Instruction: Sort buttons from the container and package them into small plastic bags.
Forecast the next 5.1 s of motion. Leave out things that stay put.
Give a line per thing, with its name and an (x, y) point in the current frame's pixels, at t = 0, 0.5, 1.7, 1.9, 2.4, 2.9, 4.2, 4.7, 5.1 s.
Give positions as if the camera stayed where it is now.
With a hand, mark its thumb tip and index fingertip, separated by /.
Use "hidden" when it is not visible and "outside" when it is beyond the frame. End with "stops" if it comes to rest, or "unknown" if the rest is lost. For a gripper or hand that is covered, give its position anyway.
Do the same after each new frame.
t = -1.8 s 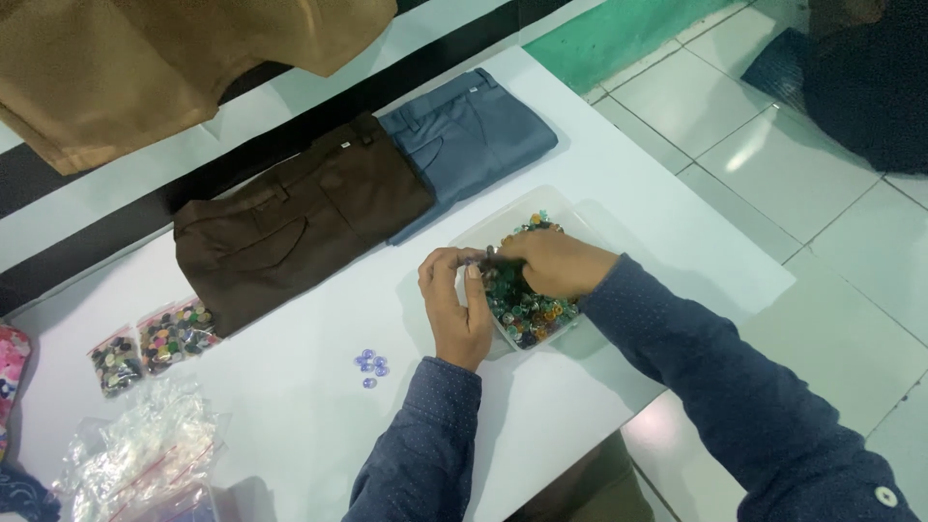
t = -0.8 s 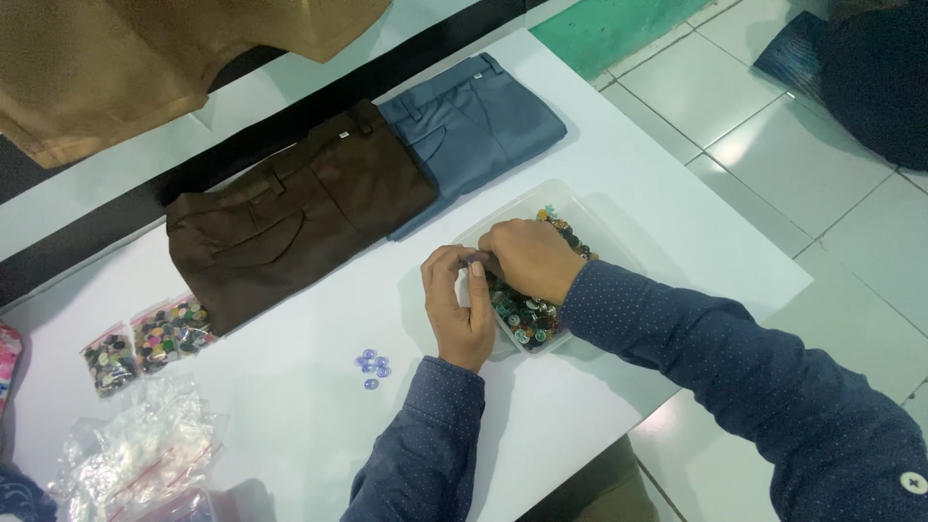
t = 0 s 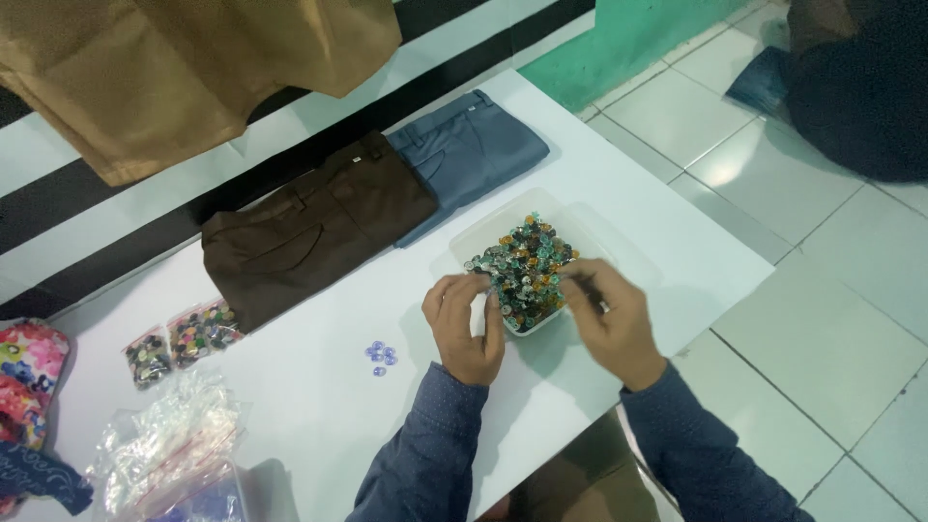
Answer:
left hand: (490, 293)/(492, 282) (415, 387)/(411, 377) (389, 385)/(386, 380) (385, 388)/(372, 373) (381, 396)/(376, 371) (389, 385)/(383, 361) (381, 377)/(371, 353) (346, 354)/(342, 338) (366, 346)/(357, 334)
right hand: (566, 281)/(558, 273) (438, 382)/(427, 369) (402, 378)/(395, 370) (397, 379)/(388, 364) (403, 372)/(389, 365) (402, 359)/(390, 348) (401, 356)/(382, 346) (367, 362)/(362, 348) (255, 435)/(239, 412)

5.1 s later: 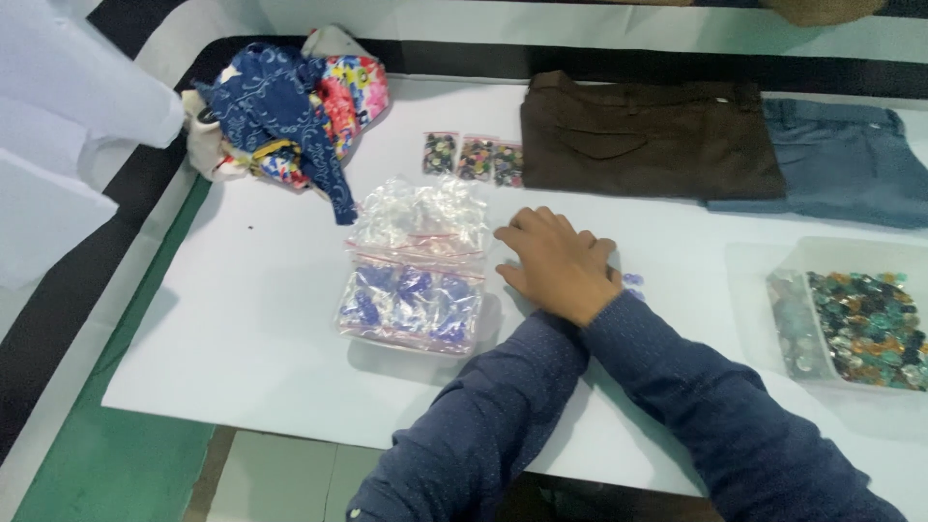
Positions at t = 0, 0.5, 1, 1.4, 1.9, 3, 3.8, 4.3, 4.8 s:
small clear zip bag: hidden hidden (489, 210) (638, 187) (639, 208) (618, 223) (635, 229) (638, 249) (633, 253)
left hand: (615, 270)/(608, 255) (624, 265)/(617, 253) (611, 263)/(606, 264) (625, 255)/(633, 245) (630, 235)/(629, 236) (633, 242)/(624, 256) (629, 255)/(629, 221) (627, 268)/(648, 218) (625, 273)/(649, 221)
right hand: (505, 268)/(500, 241) (484, 243)/(482, 241) (512, 205)/(507, 187) (675, 206)/(675, 190) (643, 252)/(634, 245) (646, 253)/(636, 239) (650, 247)/(647, 242) (652, 251)/(641, 235) (633, 251)/(632, 244)

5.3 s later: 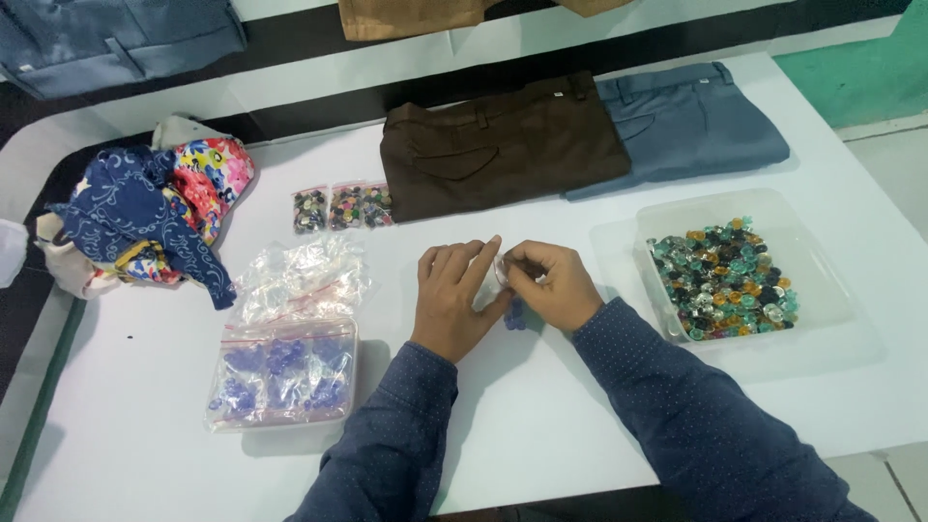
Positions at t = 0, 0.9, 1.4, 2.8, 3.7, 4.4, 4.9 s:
small clear zip bag: (496, 273) (480, 262) (476, 263) (459, 260) (491, 269) (465, 260) (466, 260)
bunch of purple buttons: (515, 315) (515, 315) (515, 315) (515, 315) (515, 315) (515, 314) (459, 274)
left hand: (504, 290)/(500, 240) (492, 270)/(471, 233) (492, 271)/(471, 236) (479, 258)/(458, 225) (511, 278)/(489, 234) (487, 259)/(460, 225) (489, 260)/(463, 225)
right hand: (504, 267)/(498, 272) (523, 274)/(502, 258) (516, 290)/(500, 289) (526, 307)/(499, 300) (507, 253)/(498, 241) (527, 311)/(494, 312) (516, 302)/(502, 301)

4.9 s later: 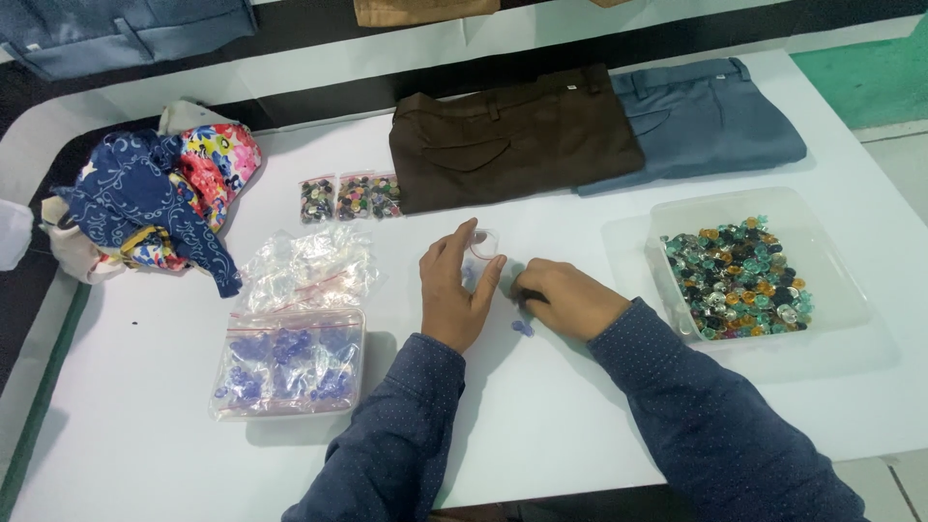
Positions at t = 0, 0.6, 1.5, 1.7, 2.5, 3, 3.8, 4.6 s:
small clear zip bag: (477, 258) (501, 267) (477, 259) (487, 262) (508, 274) (522, 287) (517, 281) (550, 285)
bunch of purple buttons: (470, 273) (493, 278) (470, 272) (478, 273) (512, 292) (532, 302) (523, 290) (555, 286)
left hand: (500, 259)/(475, 223) (522, 274)/(499, 231) (499, 258)/(472, 222) (509, 265)/(483, 225) (518, 286)/(516, 250) (499, 276)/(492, 272) (484, 277)/(480, 272) (512, 307)/(508, 266)
right hand: (526, 302)/(512, 300) (523, 245)/(516, 229) (526, 295)/(517, 288) (528, 249)/(521, 234) (523, 264)/(521, 265) (516, 271)/(520, 235) (504, 293)/(523, 275) (551, 290)/(558, 266)

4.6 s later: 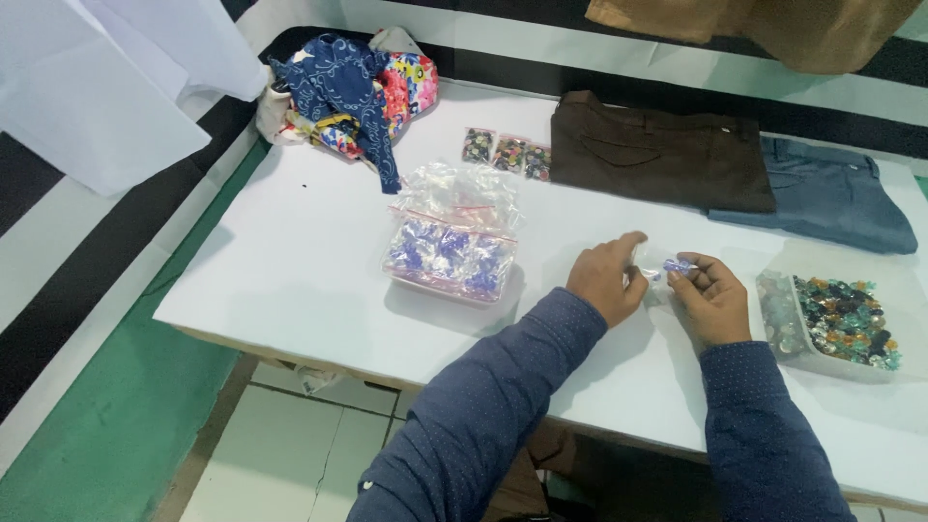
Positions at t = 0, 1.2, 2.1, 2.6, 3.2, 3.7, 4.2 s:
small clear zip bag: (667, 268) (462, 252) (460, 240) stops
bunch of purple buttons: (677, 267) (461, 262) (464, 254) stops
left hand: (635, 272)/(643, 238) (449, 231)/(466, 208) (443, 264)/(442, 250) (619, 301)/(620, 285) (645, 262)/(648, 237) (642, 263)/(659, 245) (725, 293)/(767, 259)
right hand: (668, 272)/(677, 256) (460, 286)/(468, 276) (502, 248)/(503, 230) (634, 249)/(645, 228) (661, 254)/(660, 233) (661, 280)/(645, 260) (860, 325)/(819, 310)

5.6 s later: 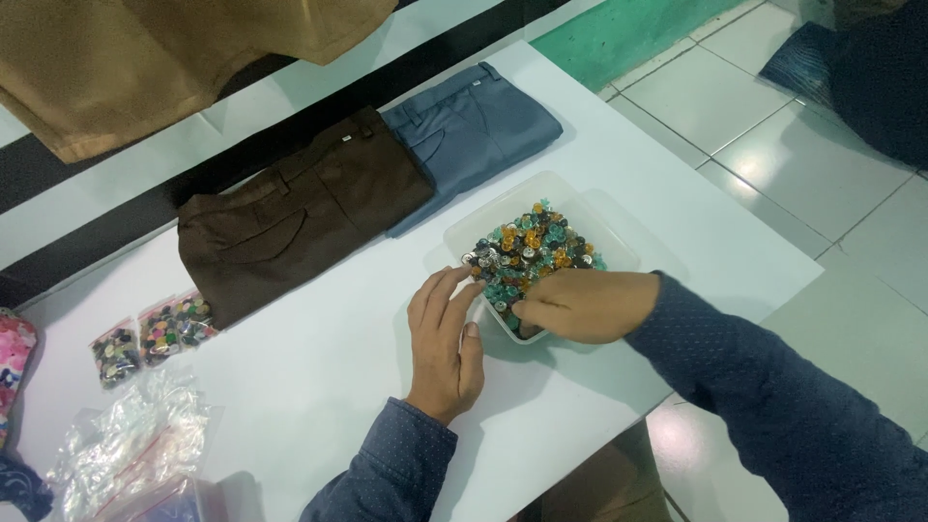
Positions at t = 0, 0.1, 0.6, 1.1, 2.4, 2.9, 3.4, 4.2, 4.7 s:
right hand: (518, 311)/(546, 344) (508, 308)/(545, 339) (514, 242)/(506, 230) (559, 224)/(551, 218) (556, 265)/(561, 255) (542, 244)/(528, 230) (530, 269)/(510, 267) (563, 302)/(548, 291) (588, 313)/(553, 288)

